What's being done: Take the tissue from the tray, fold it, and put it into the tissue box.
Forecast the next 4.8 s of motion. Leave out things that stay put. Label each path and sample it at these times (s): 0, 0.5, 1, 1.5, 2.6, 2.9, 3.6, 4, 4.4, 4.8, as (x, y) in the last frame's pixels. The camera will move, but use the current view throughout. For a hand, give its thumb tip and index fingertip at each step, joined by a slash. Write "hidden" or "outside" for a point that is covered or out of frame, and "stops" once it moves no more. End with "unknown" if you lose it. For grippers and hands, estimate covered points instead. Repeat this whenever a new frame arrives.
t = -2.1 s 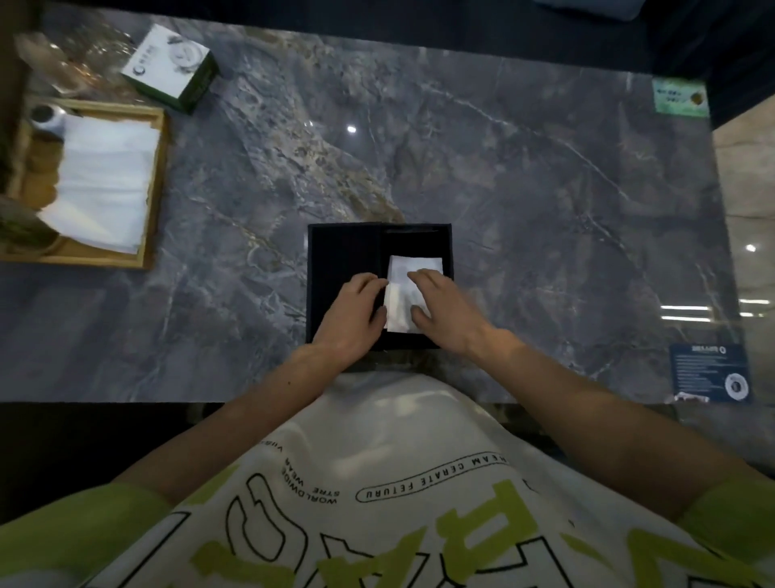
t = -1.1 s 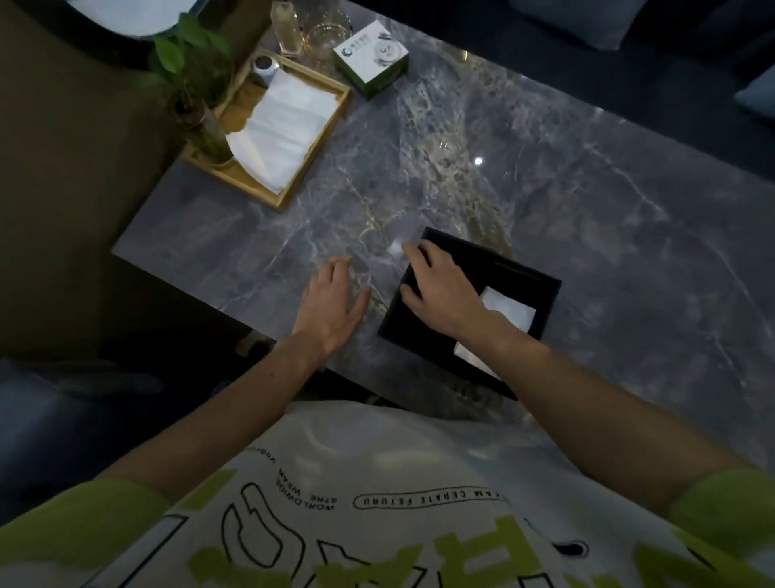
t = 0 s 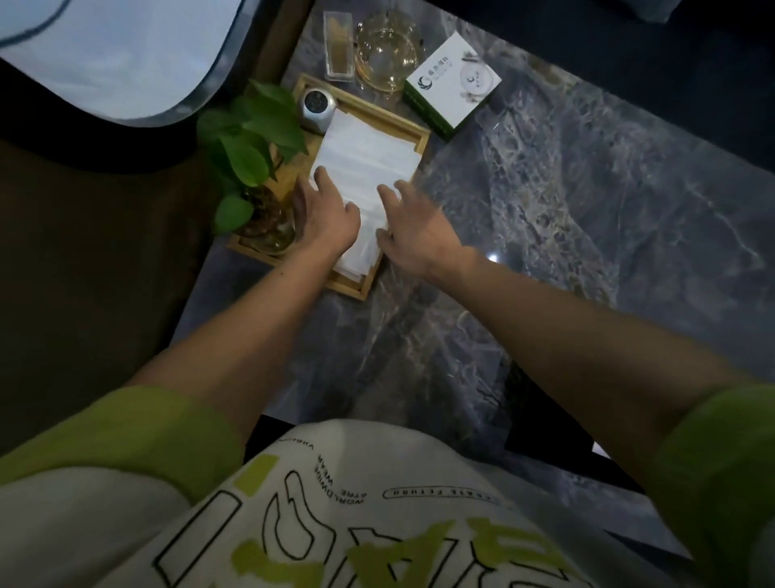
stack of white tissues: (360, 188) (363, 189) (378, 181) (403, 225) (449, 295) (446, 288) (466, 286) (494, 346) (559, 406) (612, 395)
single white tissue: hidden hidden hidden (352, 211) (352, 211) (368, 213) (394, 225) (639, 357) outside outside
left hand: (347, 204)/(317, 168) (333, 183)/(305, 156) (365, 190)/(344, 158) (401, 229)/(394, 194) (372, 220)/(351, 199) (354, 205)/(322, 175) (385, 206)/(354, 186) (512, 299)/(521, 281) (684, 425)/(649, 387) (649, 373)/(667, 359)
right hand: (381, 229)/(385, 187) (374, 230)/(373, 196) (395, 228)/(396, 188) (432, 225)/(417, 224) (463, 300)/(461, 274) (458, 293)/(462, 266) (482, 289)/(481, 263) (542, 312)/(518, 294) (627, 355)/(599, 352) (683, 368)/(618, 358)

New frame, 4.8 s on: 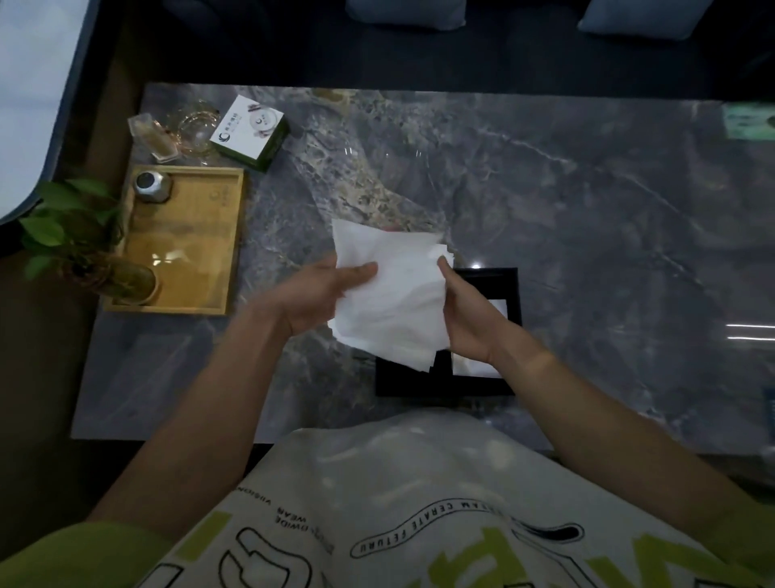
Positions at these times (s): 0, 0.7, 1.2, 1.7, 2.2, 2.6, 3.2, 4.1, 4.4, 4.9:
stack of white tissues: (394, 303) (409, 303) (415, 299) (428, 303) (432, 303) (442, 304) (448, 314) (493, 340) (500, 345) (484, 339)
single white tissue: (387, 289) (416, 291) (421, 290) (437, 302) (441, 304) (450, 306) (456, 317) (505, 342) (512, 347) (488, 339)
left hand: (376, 267)/(392, 253) (403, 271)/(405, 252) (400, 259)/(383, 236) (406, 293)/(389, 267) (409, 301)/(401, 276) (420, 307)/(418, 274) (425, 309)/(429, 297) (491, 338)/(482, 321) (484, 344)/(484, 337) (463, 337)/(465, 325)
right hand: (436, 259)/(399, 274) (445, 273)/(415, 282) (429, 298)/(418, 278) (448, 299)/(435, 278) (466, 310)/(474, 273) (478, 311)/(482, 278) (491, 307)/(487, 299) (516, 343)/(508, 323) (518, 343)/(521, 324) (499, 337)/(508, 320)

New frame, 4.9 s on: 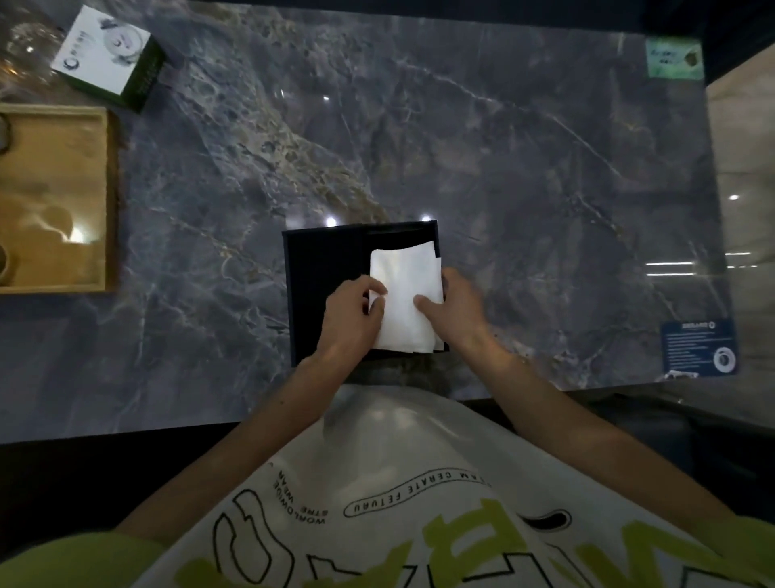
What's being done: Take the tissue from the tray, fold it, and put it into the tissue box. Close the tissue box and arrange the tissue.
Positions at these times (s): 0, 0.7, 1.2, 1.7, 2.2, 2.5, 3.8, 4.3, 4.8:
black tissue box: (363, 291) (363, 291) (363, 291) (363, 291) (363, 291) (371, 291) (405, 286) (406, 288) (415, 269)
stack of white tissues: (404, 298) (401, 288) (403, 279) (401, 289) (403, 294) (403, 295) hidden hidden hidden
single white tissue: (404, 298) (401, 288) (403, 279) (401, 289) (403, 294) (403, 295) hidden hidden hidden
left hand: (379, 298)/(382, 285) (395, 316)/(393, 313) (397, 320)/(394, 293) (389, 329)/(388, 289) (366, 303)/(360, 265) (305, 294)/(297, 286) (419, 295)/(369, 271) (409, 296)/(370, 280) (382, 236)/(379, 250)
right hand: (418, 295)/(428, 276) (430, 295)/(420, 258) (426, 313)/(418, 289) (425, 318)/(419, 293) (431, 290)/(425, 259) (436, 282)/(427, 286) (463, 261)/(433, 280) (444, 269)/(432, 281) (465, 241)/(441, 253)

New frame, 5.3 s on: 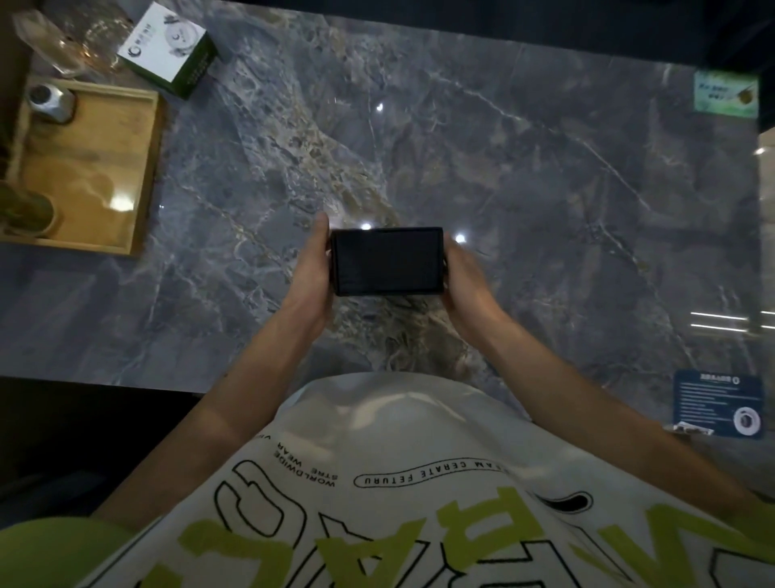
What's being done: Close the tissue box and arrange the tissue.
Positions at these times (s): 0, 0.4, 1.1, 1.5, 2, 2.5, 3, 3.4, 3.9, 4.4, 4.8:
black tissue box: (387, 261) (358, 264) (344, 278) stops
folded white tissue: hidden (358, 251) (342, 276) (341, 271) (348, 269) (342, 271) (334, 272) (335, 274) (329, 277) stops
left hand: (331, 218)/(363, 237) (328, 288)/(313, 239) (321, 308)/(304, 265) (321, 308)/(306, 266) (322, 308)/(307, 267) (325, 307)/(308, 267) (333, 310)/(315, 274) (329, 288)/(323, 287) (314, 294)/(321, 299) (321, 280)/(316, 275) (314, 282)/(316, 281)
right hand: (439, 236)/(414, 242) (393, 277)/(398, 256) (344, 286)/(349, 275) (342, 280)/(349, 251) (349, 274)/(351, 280) (342, 271)/(347, 273) (332, 274)/(335, 277) (350, 271)/(353, 260) (333, 271)/(347, 265) (357, 247)/(349, 247) (359, 271)/(358, 267)

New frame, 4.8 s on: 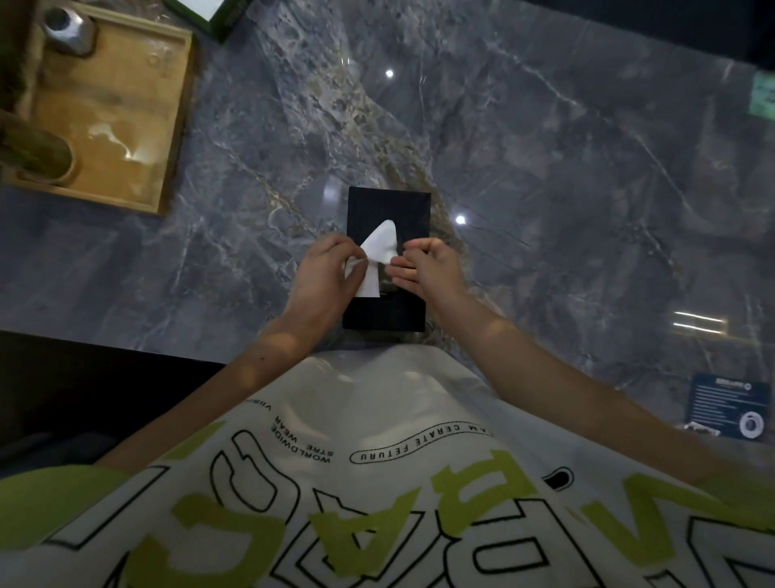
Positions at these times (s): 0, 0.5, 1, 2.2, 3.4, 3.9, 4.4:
black tissue box: (386, 258) (387, 259) (388, 259) (387, 260) (386, 259) (364, 261) (273, 279)
folded white tissue: (375, 256) (364, 252) (354, 253) (362, 259) (366, 261) (342, 262) (252, 287)
left hand: (361, 261)/(362, 260) (357, 236)/(343, 236) (338, 250)/(329, 239) (336, 243)/(337, 241) (344, 247)/(332, 241) (322, 255)/(328, 254) (223, 285)/(236, 290)
right hand: (408, 254)/(405, 249) (417, 251)/(417, 242) (416, 257)/(431, 242) (415, 257)/(425, 249) (408, 259)/(416, 244) (379, 260)/(383, 246) (299, 271)/(296, 258)

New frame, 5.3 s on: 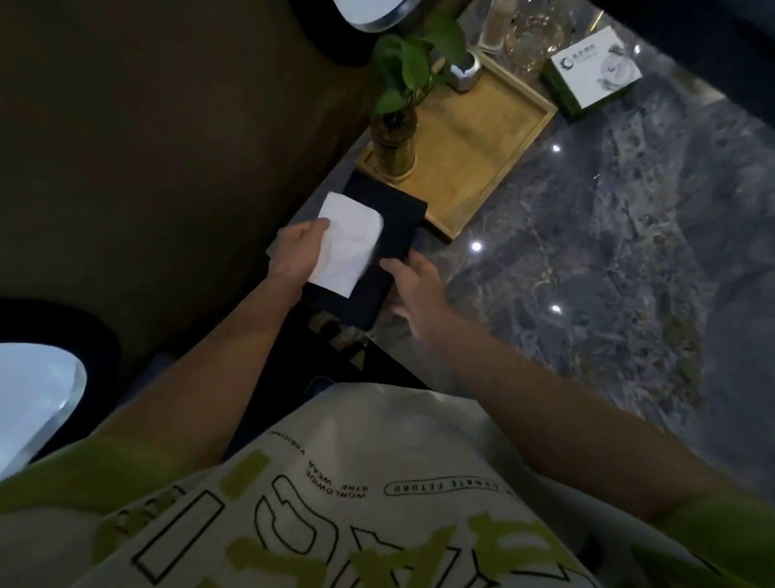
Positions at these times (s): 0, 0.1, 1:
black tissue box: (364, 250) (355, 240) (333, 222)
folded white tissue: (345, 242) (337, 232) (322, 215)
left hand: (325, 217)/(326, 231) (318, 205)/(321, 219) (292, 191)/(304, 201)
right hand: (378, 259)/(386, 249) (370, 251)/(381, 245) (351, 247)/(362, 233)

